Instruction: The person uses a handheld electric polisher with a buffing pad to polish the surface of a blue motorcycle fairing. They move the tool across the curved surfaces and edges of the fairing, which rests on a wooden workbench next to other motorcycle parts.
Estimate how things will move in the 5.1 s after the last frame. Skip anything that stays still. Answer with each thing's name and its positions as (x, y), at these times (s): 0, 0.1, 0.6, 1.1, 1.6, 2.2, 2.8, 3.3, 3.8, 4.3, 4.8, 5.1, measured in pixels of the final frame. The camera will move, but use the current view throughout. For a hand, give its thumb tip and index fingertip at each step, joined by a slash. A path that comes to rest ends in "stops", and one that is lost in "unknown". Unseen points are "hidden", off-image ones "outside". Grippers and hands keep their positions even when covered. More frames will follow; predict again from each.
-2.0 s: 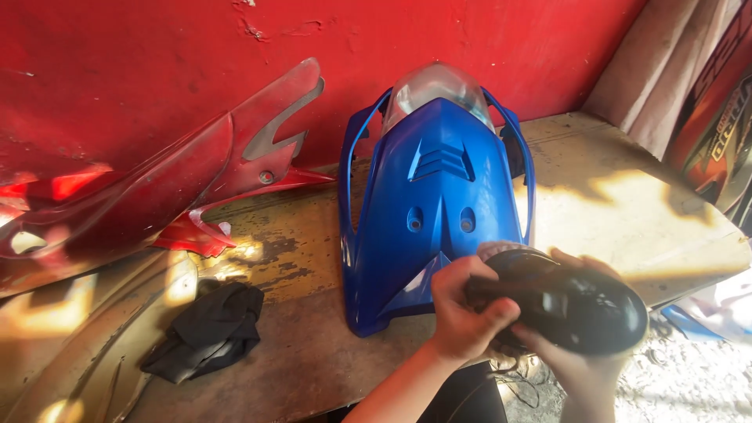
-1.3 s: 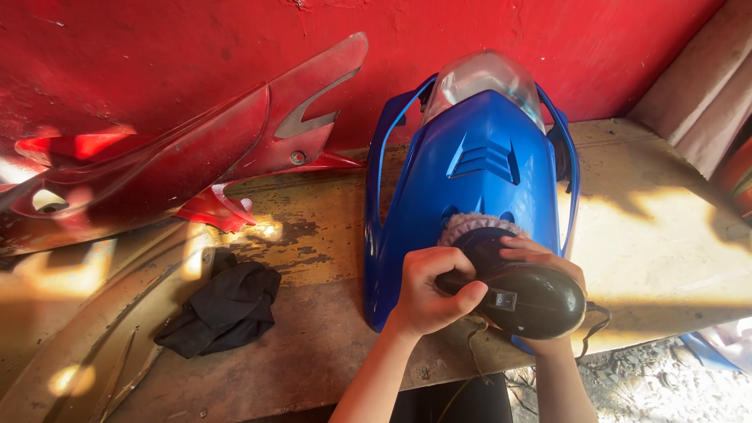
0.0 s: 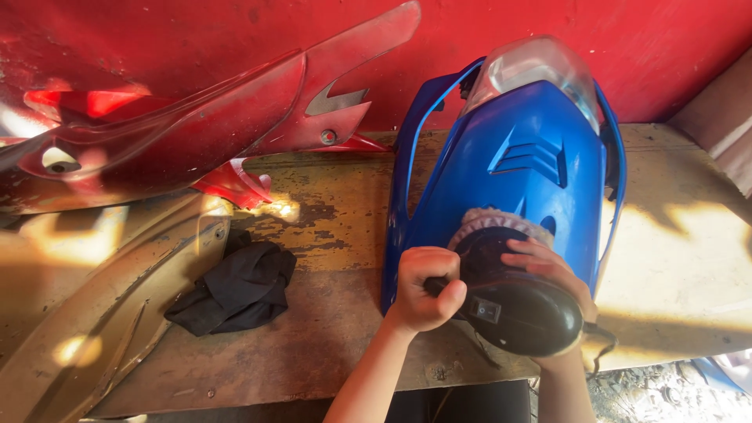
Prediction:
black electric polisher with buffing pad: (510, 288) (513, 291) (472, 270) (455, 266) (443, 274) (429, 269) (413, 274) (399, 284) (384, 292) (371, 310) (364, 308) (384, 315)
left hand: (465, 285)/(437, 291) (469, 292)/(443, 295) (429, 272)/(411, 280) (413, 265)/(397, 276) (389, 264)/(383, 279) (378, 262)/(372, 277) (357, 264)/(362, 287) (344, 281)/(348, 301) (328, 294)/(335, 308) (317, 313)/(324, 328) (306, 318)/(316, 332) (330, 325)/(336, 336)
right hand: (503, 300)/(534, 267) (513, 310)/(536, 272) (460, 287)/(492, 242) (457, 271)/(477, 234) (449, 276)/(465, 245) (432, 278)/(450, 242) (412, 290)/(425, 249) (393, 294)/(400, 262) (377, 309)/(381, 274) (363, 332)/(362, 298) (355, 331)/(349, 297) (376, 344)/(378, 303)

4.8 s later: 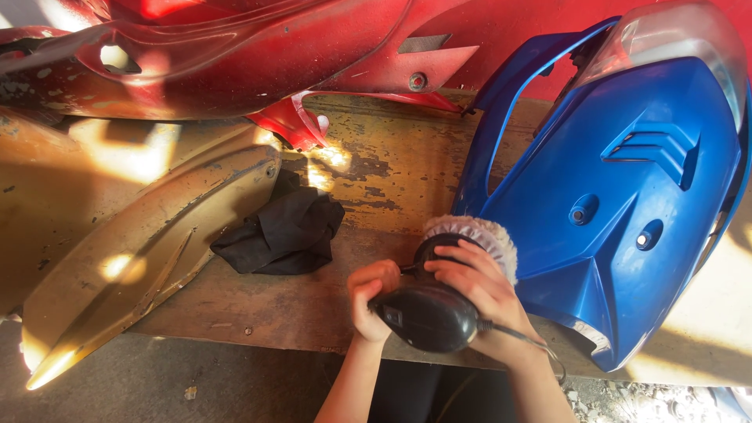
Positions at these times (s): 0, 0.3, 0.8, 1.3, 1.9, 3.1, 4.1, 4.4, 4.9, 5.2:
black electric polisher with buffing pad: (444, 288) (471, 302) (492, 313) (522, 306) (589, 317) outside outside outside outside outside
left hand: (376, 283)/(379, 300) (406, 298)/(404, 310) (424, 304)/(419, 312) (452, 294)/(444, 305) (521, 302)/(495, 306) outside/(704, 354) outside outside outside outside
right hand: (432, 311)/(439, 275) (460, 330)/(479, 290) (481, 336)/(501, 297) (513, 326)/(533, 291) (590, 325)/(614, 303) outside outside outside outside outside

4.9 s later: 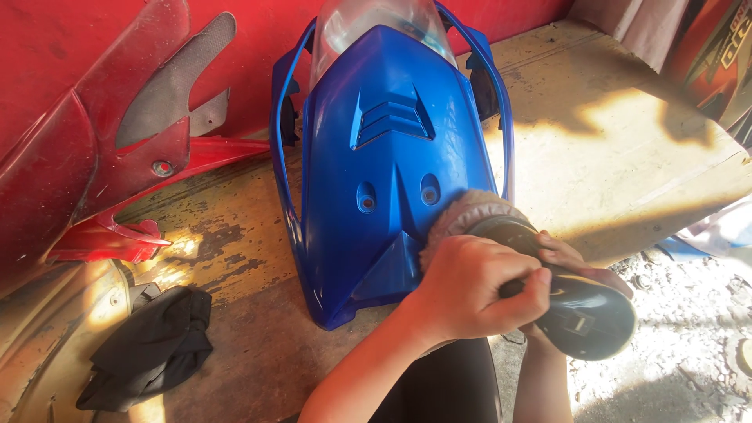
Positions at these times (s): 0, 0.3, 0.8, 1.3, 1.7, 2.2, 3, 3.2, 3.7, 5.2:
black electric polisher with buffing pad: (536, 273) (545, 260) (573, 268) (571, 295) (556, 309) (555, 300) (575, 305) (581, 291) (578, 287) (530, 230)
left hand: (545, 280)/(533, 293) (561, 260)/(549, 272) (601, 272)/(587, 279) (600, 306)/(571, 316) (578, 327)/(554, 334) (572, 312)/(557, 319) (617, 327)/(593, 323) (621, 306)/(596, 306) (625, 301)/(601, 301) (526, 222)/(513, 239)
right hand: (524, 281)/(558, 258) (529, 282)/(575, 241) (565, 280)/(585, 250) (564, 313)/(589, 283) (553, 316)/(568, 302) (551, 305)/(570, 285) (588, 311)/(589, 286) (599, 306)/(601, 269) (599, 313)/(603, 262) (509, 270)/(555, 211)

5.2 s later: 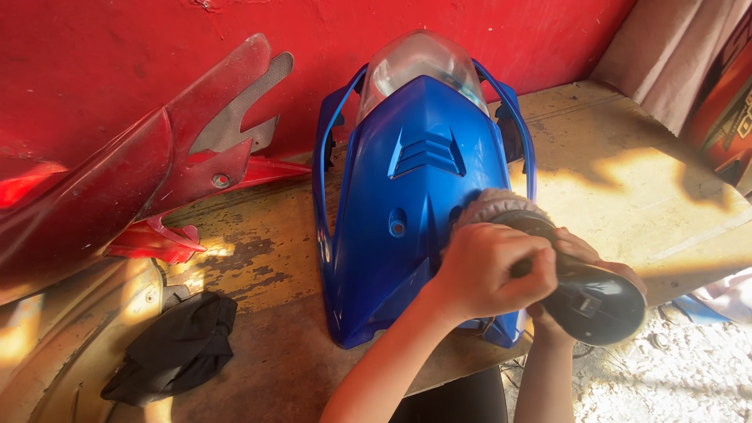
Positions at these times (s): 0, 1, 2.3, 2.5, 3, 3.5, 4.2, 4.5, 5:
black electric polisher with buffing pad: (552, 266) (511, 266) (478, 232) (437, 215) (442, 213) (410, 223) (353, 218) (329, 196) (326, 196)
left hand: (551, 257)/(537, 273) (484, 257)/(483, 266) (427, 219)/(414, 239) (366, 202)/(365, 225) (377, 197)/(371, 223) (344, 207)/(341, 232) (287, 210)/(302, 230) (256, 188)/(289, 195) (248, 186)/(274, 209)
right hand: (530, 302)/(576, 249) (536, 264)/(547, 257) (510, 215)/(508, 223) (446, 206)/(461, 196) (446, 207)/(464, 191) (410, 223)/(427, 201) (346, 233)/(365, 189) (313, 212)/(326, 163) (309, 209)/(317, 168)

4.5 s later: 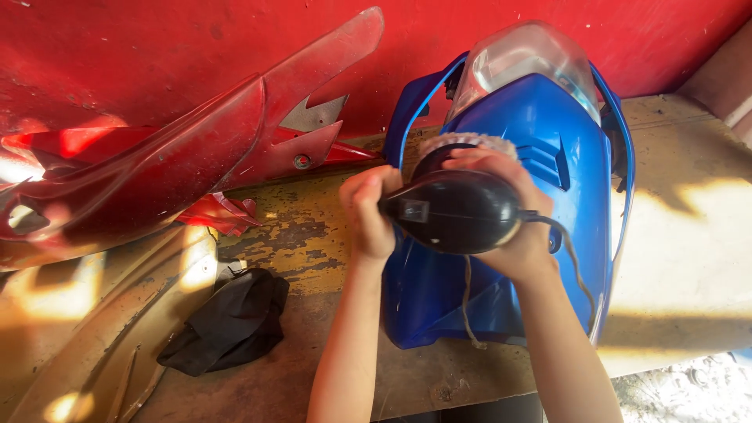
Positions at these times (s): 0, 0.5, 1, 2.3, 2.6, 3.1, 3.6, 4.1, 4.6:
black electric polisher with buffing pad: (456, 197) (453, 197) (442, 214) (403, 268) (389, 297) (392, 317) (393, 342) (437, 357) (536, 358)
left hand: (371, 178)/(395, 188) (366, 176)/(378, 202) (356, 192)/(364, 219) (320, 257)/(337, 275) (311, 291)/(328, 308) (309, 314)/(329, 331) (313, 346)/(333, 359) (355, 360)/(366, 366) (477, 343)/(457, 348)
right hand: (438, 213)/(472, 164) (434, 209)/(463, 168) (421, 230)/(444, 186) (389, 287)/(403, 246) (385, 320)/(386, 277) (388, 341)/(389, 303) (389, 363)/(390, 332) (430, 379)/(445, 344) (544, 358)/(563, 342)

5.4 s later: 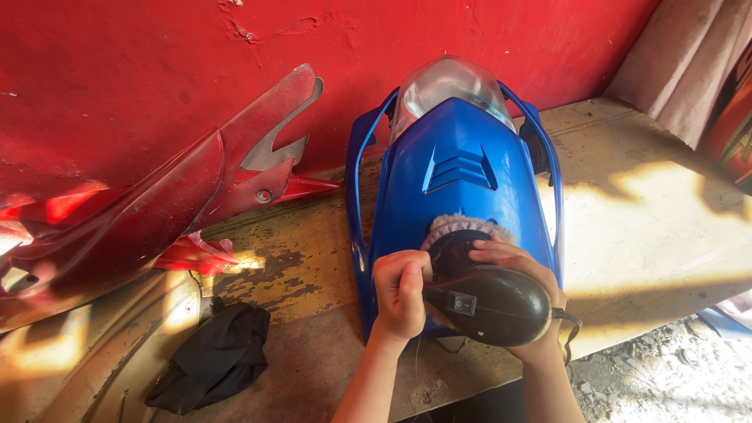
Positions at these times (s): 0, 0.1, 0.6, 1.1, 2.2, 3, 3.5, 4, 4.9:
black electric polisher with buffing pad: (477, 284) (483, 289) (518, 293) (536, 294) (542, 292) (573, 289) (580, 296) (572, 264) (629, 303)
left hand: (421, 265)/(414, 286) (424, 270)/(420, 295) (476, 269)/(461, 291) (501, 277)/(484, 296) (501, 266)/(484, 290) (549, 267)/(532, 284) (561, 277)/(551, 291) (543, 243)/(530, 260) (638, 286)/(624, 301)
right hand: (472, 307)/(503, 263) (472, 311)/(506, 267) (485, 312)/(541, 275) (513, 304)/(564, 281) (511, 322)/(575, 272) (526, 297)/(603, 270) (541, 316)/(596, 278) (529, 280)/(603, 250) (594, 311)/(646, 293)

